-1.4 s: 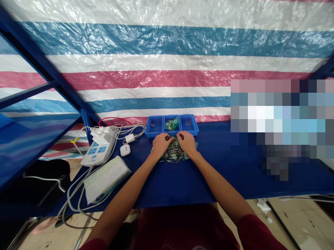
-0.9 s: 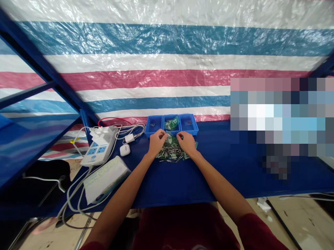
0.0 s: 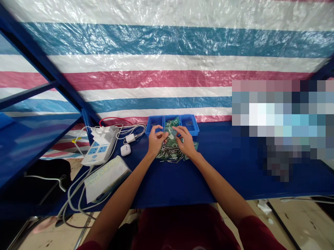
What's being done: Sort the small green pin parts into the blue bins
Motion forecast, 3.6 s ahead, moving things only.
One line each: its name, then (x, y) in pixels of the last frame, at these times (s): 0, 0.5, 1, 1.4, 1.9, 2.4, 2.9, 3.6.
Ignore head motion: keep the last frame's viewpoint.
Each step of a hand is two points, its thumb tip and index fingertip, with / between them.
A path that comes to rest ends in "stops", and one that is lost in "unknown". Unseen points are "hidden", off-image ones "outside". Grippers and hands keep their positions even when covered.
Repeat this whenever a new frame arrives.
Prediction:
small green plastic packet: (171, 135) (172, 134) (170, 133) (170, 130) (173, 133) (172, 132) (170, 120) (172, 124)
left hand: (169, 133)/(165, 129) (170, 134)/(169, 137) (165, 131)/(167, 135) (170, 134)/(165, 127) (172, 137)/(171, 132) (170, 135)/(169, 135) (170, 121)/(168, 117) (168, 138)/(170, 138)
right hand: (177, 136)/(172, 130) (177, 135)/(173, 132) (175, 135)/(173, 136) (178, 134)/(175, 126) (176, 133)/(177, 132) (180, 130)/(177, 127) (185, 129)/(181, 130) (178, 142)/(179, 139)

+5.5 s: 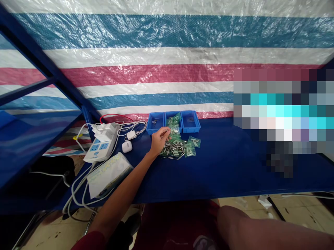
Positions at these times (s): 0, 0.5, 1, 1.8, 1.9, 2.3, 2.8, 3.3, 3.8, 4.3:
left hand: (170, 132)/(170, 131) (170, 132)/(171, 129) (171, 134)/(170, 125) (167, 129)/(167, 131) (168, 129)/(169, 132) (168, 129)/(164, 123) (170, 132)/(170, 131) (169, 132)/(168, 133) (171, 133)/(167, 124) (169, 131)/(171, 129)

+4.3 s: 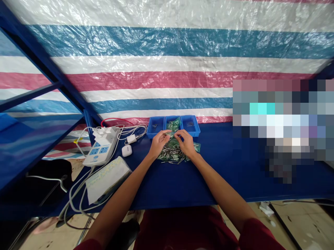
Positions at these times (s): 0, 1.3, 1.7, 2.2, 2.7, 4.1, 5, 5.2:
small green plastic packet: (173, 134) (174, 126) (174, 126) hidden hidden hidden hidden hidden
left hand: (170, 135)/(172, 133) (169, 132)/(171, 132) (167, 135)/(170, 135) (172, 139)/(171, 137) (172, 131)/(171, 132) (169, 135)/(166, 129) (169, 134)/(166, 130) (168, 133)/(169, 133)
right hand: (176, 135)/(174, 137) (176, 141)/(179, 142) (176, 141)/(177, 141) (175, 136)/(175, 137) (180, 135)/(173, 132) (180, 135)/(171, 133) stops

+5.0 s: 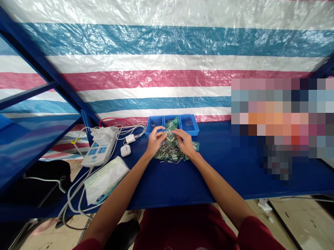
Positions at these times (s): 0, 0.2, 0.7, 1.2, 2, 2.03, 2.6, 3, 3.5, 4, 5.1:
small green plastic packet: (170, 133) (170, 136) (171, 133) (171, 133) (171, 134) (171, 134) (171, 124) (172, 125) (172, 125) hidden hidden
small metal pin: hidden hidden hidden hidden hidden hidden hidden hidden hidden (177, 145) (171, 137)
left hand: (168, 134)/(165, 130) (167, 132)/(168, 133) (170, 135)/(165, 129) (165, 132)/(169, 136) (164, 131)/(167, 129) (166, 132)/(168, 130) (170, 126)/(171, 123) (169, 127)/(171, 127) (166, 136)/(168, 136) (166, 136)/(168, 137) (169, 138)/(168, 139)
right hand: (178, 135)/(169, 134) (176, 136)/(170, 134) (175, 135)/(172, 130) (175, 134)/(174, 135) (176, 133)/(174, 134) (176, 133)/(175, 135) (181, 129)/(178, 131) (180, 138)/(179, 140) (176, 143)/(177, 144) (176, 145)/(178, 145) (173, 135)/(172, 139)

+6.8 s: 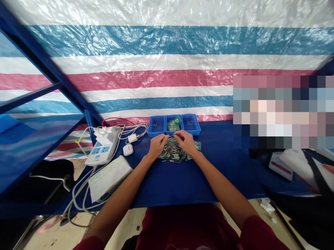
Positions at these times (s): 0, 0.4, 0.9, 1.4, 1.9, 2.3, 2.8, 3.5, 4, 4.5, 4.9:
left hand: (168, 136)/(167, 143) (169, 137)/(169, 137) (167, 135)/(168, 136) (170, 136)/(169, 134) (170, 136)/(169, 134) (168, 134)/(165, 137) (166, 132)/(162, 136) (169, 135)/(168, 133) (171, 137)/(170, 136) (168, 135)/(168, 136) (158, 127)/(157, 123)

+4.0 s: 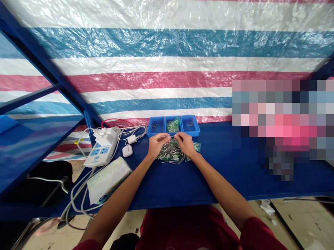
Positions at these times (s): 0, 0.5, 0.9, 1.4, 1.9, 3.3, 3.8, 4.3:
left hand: (170, 138)/(169, 137) (168, 136)/(167, 137) (157, 128)/(156, 125) (171, 146)/(167, 148) (169, 140)/(169, 141) (170, 138)/(169, 139) (168, 137)/(169, 140) (170, 139)/(171, 138)

